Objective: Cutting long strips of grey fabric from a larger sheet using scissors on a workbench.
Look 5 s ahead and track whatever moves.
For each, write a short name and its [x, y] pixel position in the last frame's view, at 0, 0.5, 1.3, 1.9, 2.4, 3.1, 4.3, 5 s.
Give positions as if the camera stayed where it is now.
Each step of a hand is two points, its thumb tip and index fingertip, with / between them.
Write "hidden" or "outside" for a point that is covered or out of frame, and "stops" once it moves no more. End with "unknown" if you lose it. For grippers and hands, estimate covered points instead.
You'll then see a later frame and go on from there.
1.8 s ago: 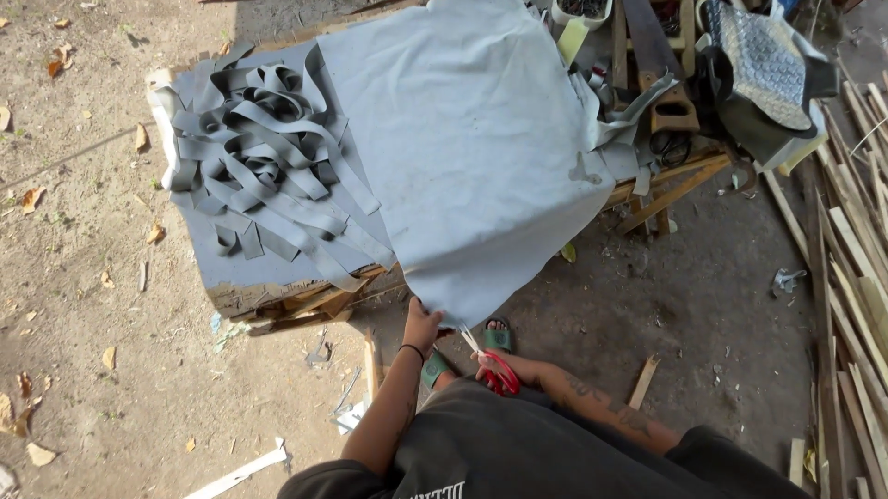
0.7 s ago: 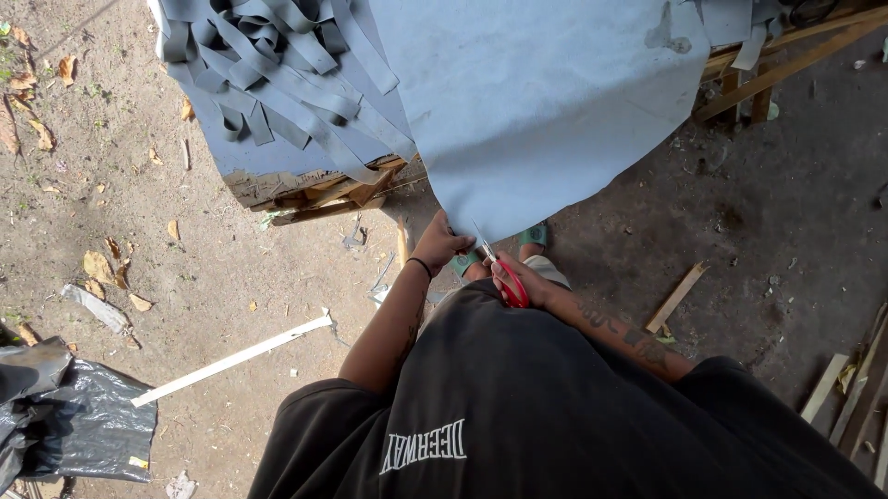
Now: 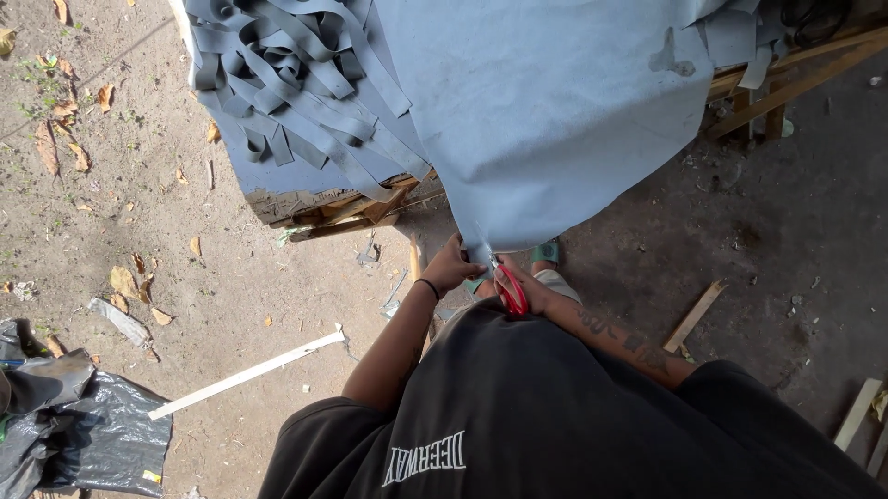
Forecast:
red-handled scissors: [506, 283] [492, 265] [485, 247] [468, 225] [459, 211] [439, 180] [424, 142] [417, 121]
large grey fabric sheet: [541, 100] [540, 93] [537, 72] [531, 42] [513, 21] outside outside outside
long grey fabric strip: hidden [468, 249] [464, 241] [453, 238] [443, 226] [427, 205] [398, 127] [393, 126]
left hand: [486, 268]/[471, 239] [480, 270]/[466, 240] [479, 279]/[469, 249] [464, 283]/[459, 252] [453, 283]/[448, 253] [435, 280]/[431, 272] [409, 126]/[402, 146] [407, 132]/[401, 150]
right hand: [493, 267]/[488, 262] [483, 258]/[474, 247] [472, 228]/[469, 224] [450, 211]/[453, 209] [439, 193]/[443, 195] [422, 166]/[431, 165] [409, 120]/[411, 132] [400, 100]/[404, 114]

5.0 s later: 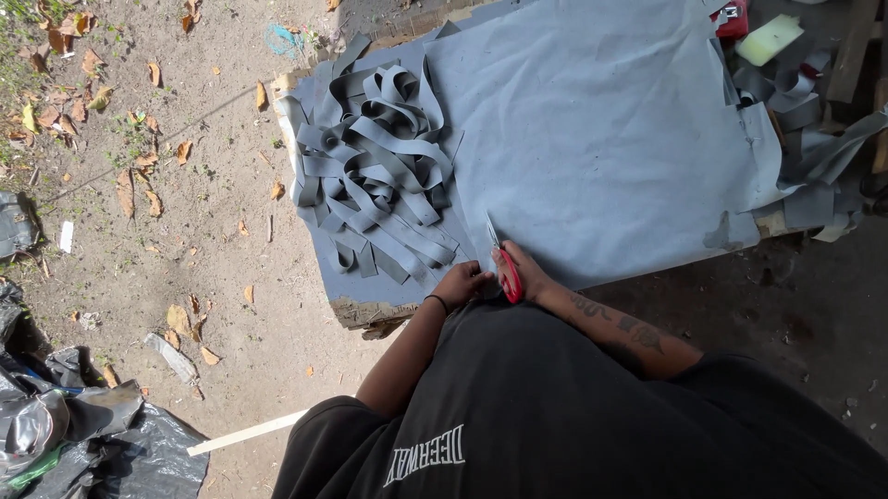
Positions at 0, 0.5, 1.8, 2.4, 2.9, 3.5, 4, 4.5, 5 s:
red-handled scissors: [505, 266] [497, 236] [467, 132] [456, 82] [453, 33] [624, 115] [671, 121] [707, 81] [724, 86]
large grey fabric sheet: [590, 139] [593, 128] [591, 94] [597, 90] [603, 91] [579, 127] [591, 127] [616, 97] [619, 104]
long grey fabric strip: [480, 263] [480, 250] [470, 207] [465, 186] [462, 165] [456, 203] [457, 144] stops
left hand: [493, 273]/[484, 285] [487, 272]/[480, 282] [486, 262]/[486, 264] [484, 262]/[485, 263] [483, 266]/[482, 268] [444, 246]/[448, 253] [520, 188]/[499, 163] [578, 133]/[558, 100] [570, 130]/[559, 106]
right hand: [493, 250]/[491, 254] [482, 215]/[481, 223] [456, 111]/[454, 123] [439, 70]/[443, 71] [437, 18]/[441, 26] [606, 128]/[627, 106] [653, 137]/[677, 99] [680, 94]/[717, 60] [692, 101]/[728, 70]

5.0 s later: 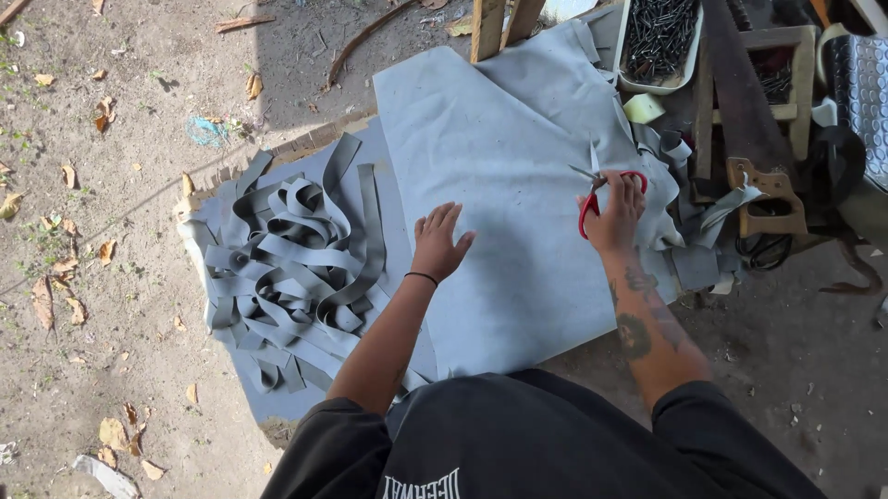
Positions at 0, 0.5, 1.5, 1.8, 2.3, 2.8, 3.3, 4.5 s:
red-handled scissors: [601, 187] [578, 391] outside outside outside [499, 474] [497, 495] [480, 484]
large grey fabric sheet: [513, 208] [524, 226] [526, 257] [514, 265] [524, 318] [530, 332] [528, 327] [530, 310]
left hand: [474, 235]/[461, 211] [457, 388]/[453, 376] [462, 398]/[446, 388] [469, 409]/[453, 392] [466, 441]/[455, 420] [474, 460]/[464, 436] [471, 463]/[459, 434] [469, 481]/[458, 450]
right hand: [577, 200]/[601, 174] [561, 388]/[582, 362] outside/[520, 484] outside/[508, 485] outside [491, 473]/[475, 454] [493, 496]/outside [457, 476]/[450, 445]

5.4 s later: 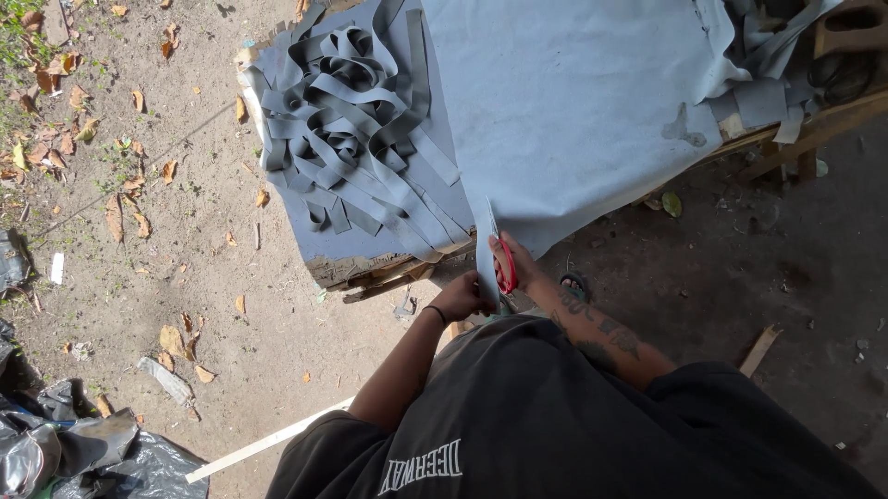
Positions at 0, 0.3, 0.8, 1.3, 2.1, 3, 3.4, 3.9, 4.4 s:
red-handled scissors: [504, 256] [500, 242] [494, 227] [504, 213] [495, 189] [474, 126] [468, 101] [462, 71] [451, 43]
large grey fabric sheet: [569, 104] [564, 94] [561, 79] [566, 78] [560, 76] [558, 46] [558, 40] stops
long grey fabric strip: [486, 263] [486, 262] [482, 252] [476, 202] [476, 198] [464, 161] [462, 147] [461, 141] [456, 126]
left hand: [497, 307]/[488, 290] [491, 310]/[486, 293] [489, 297]/[473, 271] [481, 182]/[478, 196] [480, 192]/[476, 207] [474, 176]/[476, 187] stops
right hand: [487, 234]/[489, 235] [485, 219]/[487, 227] [480, 203]/[483, 221] [487, 190]/[490, 207] [480, 166]/[482, 180] [460, 102]/[464, 119] [452, 77]/[457, 95] [446, 44]/[453, 64] [436, 14]/[443, 37]

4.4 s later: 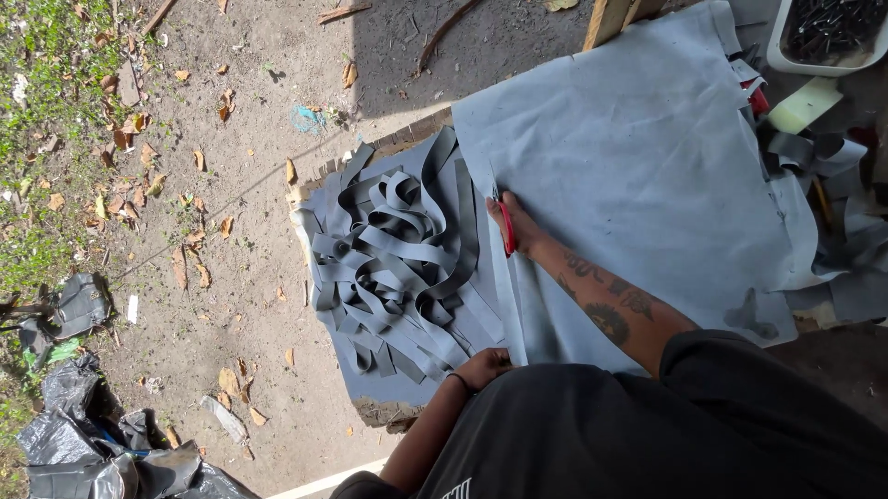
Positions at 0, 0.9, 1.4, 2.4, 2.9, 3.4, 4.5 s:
red-handled scissors: [504, 219] [486, 145] [484, 122] [643, 413] [678, 494] outside outside
large grey fabric sheet: [624, 194] [634, 186] [638, 185] [613, 225] [613, 225] [613, 225] [633, 307]
long grey fabric strip: [506, 291] [503, 256] [501, 247] [481, 285] [468, 283] [484, 268] [484, 268]
left hand: [522, 367]/[524, 367] [519, 368]/[524, 366] [522, 368]/[526, 367] [455, 350]/[458, 365] [458, 383]/[448, 373] [560, 430]/[540, 408] [567, 492]/[561, 476]
right hand: [488, 196]/[494, 208] [468, 122]/[479, 141] [465, 96]/[476, 117] [624, 399]/[622, 406] [665, 478]/[656, 475] outside outside

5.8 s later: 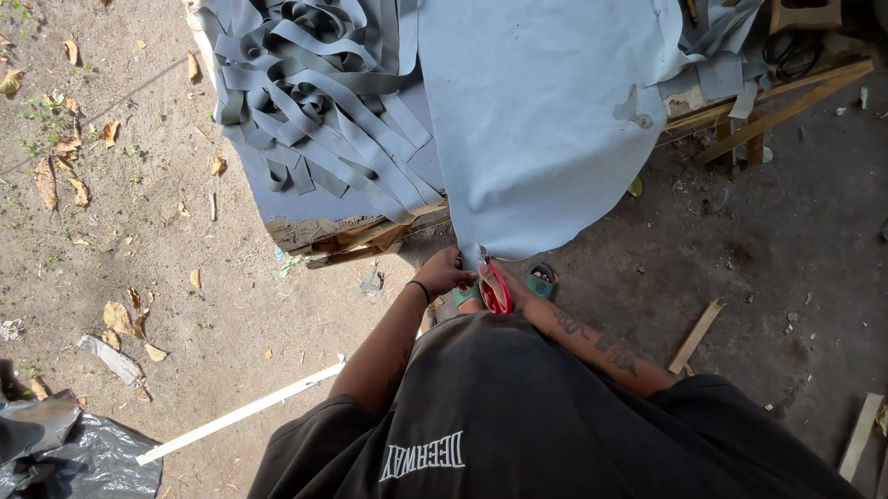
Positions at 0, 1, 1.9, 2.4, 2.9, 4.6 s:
red-handled scissors: [491, 283] [478, 262] [465, 209] [458, 172] [458, 120] outside
large grey fabric sheet: [538, 118] [533, 90] [523, 62] [522, 56] [526, 29] outside
long grey fabric strip: hidden [454, 217] [449, 197] [443, 183] [448, 176] [431, 96]
left hand: [477, 276]/[470, 261] [459, 216]/[459, 218] [450, 222]/[450, 228] [451, 217]/[451, 225] [458, 216]/[461, 226] [426, 219]/[425, 232]
right hand: [479, 259]/[477, 278] [465, 241]/[465, 255] [453, 184]/[456, 187] [447, 140]/[451, 147] [445, 86]/[449, 104] outside

